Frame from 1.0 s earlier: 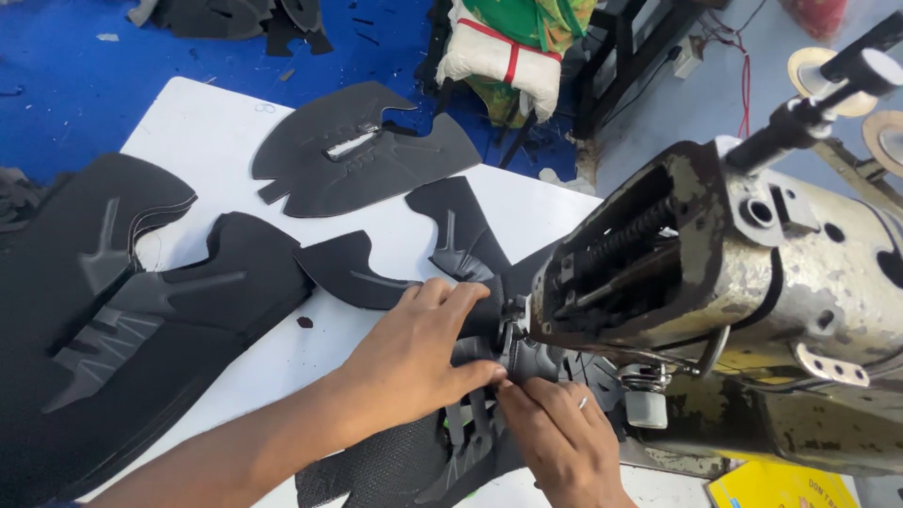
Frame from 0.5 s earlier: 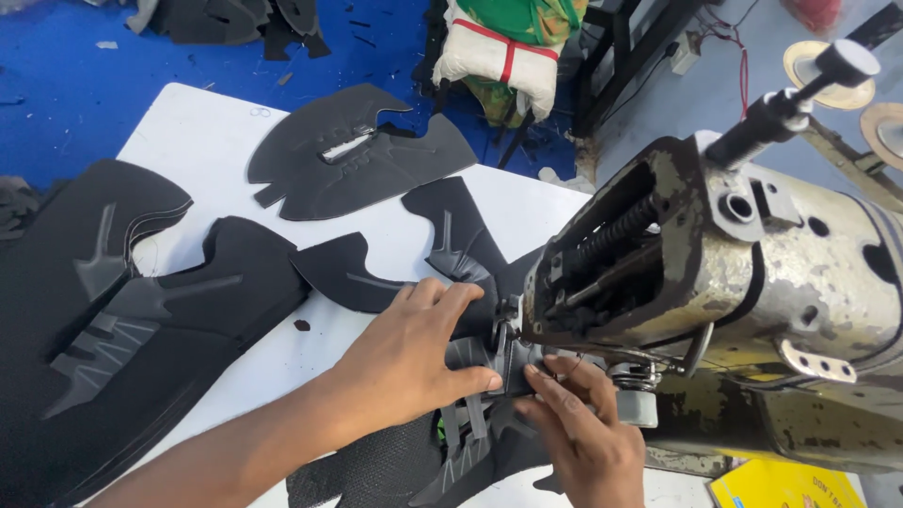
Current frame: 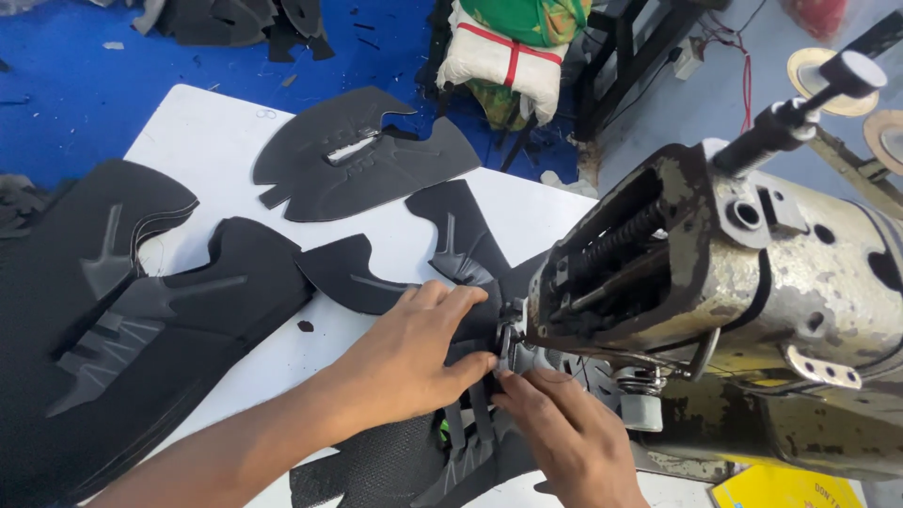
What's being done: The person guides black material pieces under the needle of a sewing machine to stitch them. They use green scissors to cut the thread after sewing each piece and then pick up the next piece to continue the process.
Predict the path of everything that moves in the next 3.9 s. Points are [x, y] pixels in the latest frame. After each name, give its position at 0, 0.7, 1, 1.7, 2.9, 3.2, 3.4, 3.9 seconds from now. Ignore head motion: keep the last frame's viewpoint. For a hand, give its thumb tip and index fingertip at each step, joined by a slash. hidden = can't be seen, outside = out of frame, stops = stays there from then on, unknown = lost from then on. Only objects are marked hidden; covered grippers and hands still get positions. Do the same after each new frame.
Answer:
black shoe upper with gray overlay: [463, 426] [462, 421] [459, 422] [453, 407] [454, 390] [484, 380] [497, 384] [478, 382]
left hand: [488, 366]/[478, 295] [494, 384]/[477, 292] [492, 394]/[480, 290] [492, 374]/[479, 278] [479, 328]/[474, 259] [461, 362]/[463, 331] [470, 393]/[468, 384] [469, 394]/[473, 393]
right hand: [502, 408]/[510, 374] [526, 404]/[538, 369] [518, 406]/[530, 370] [521, 384]/[529, 349] unknown

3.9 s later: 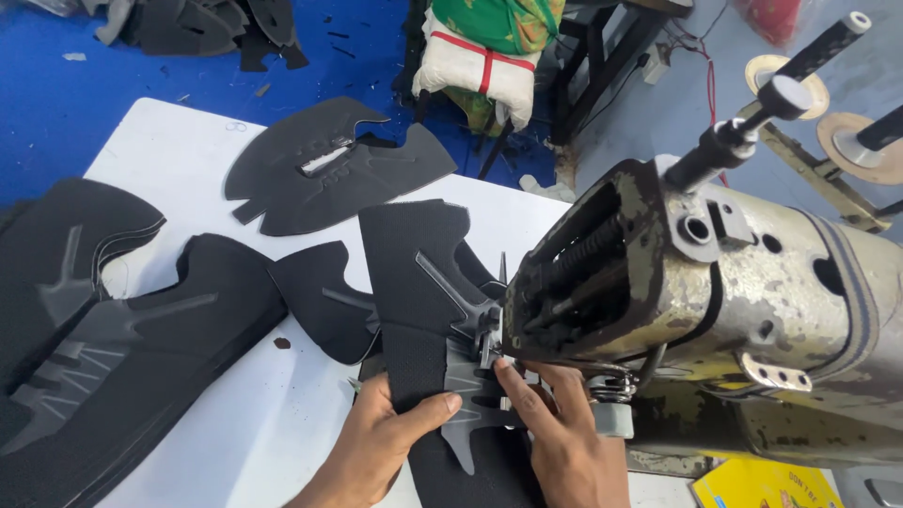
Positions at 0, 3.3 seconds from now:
black shoe upper with gray overlay: [459, 388] [501, 407]
left hand: [451, 400]/[454, 399] [468, 318]/[476, 256]
right hand: [539, 406]/[500, 360] [668, 470]/[658, 433]

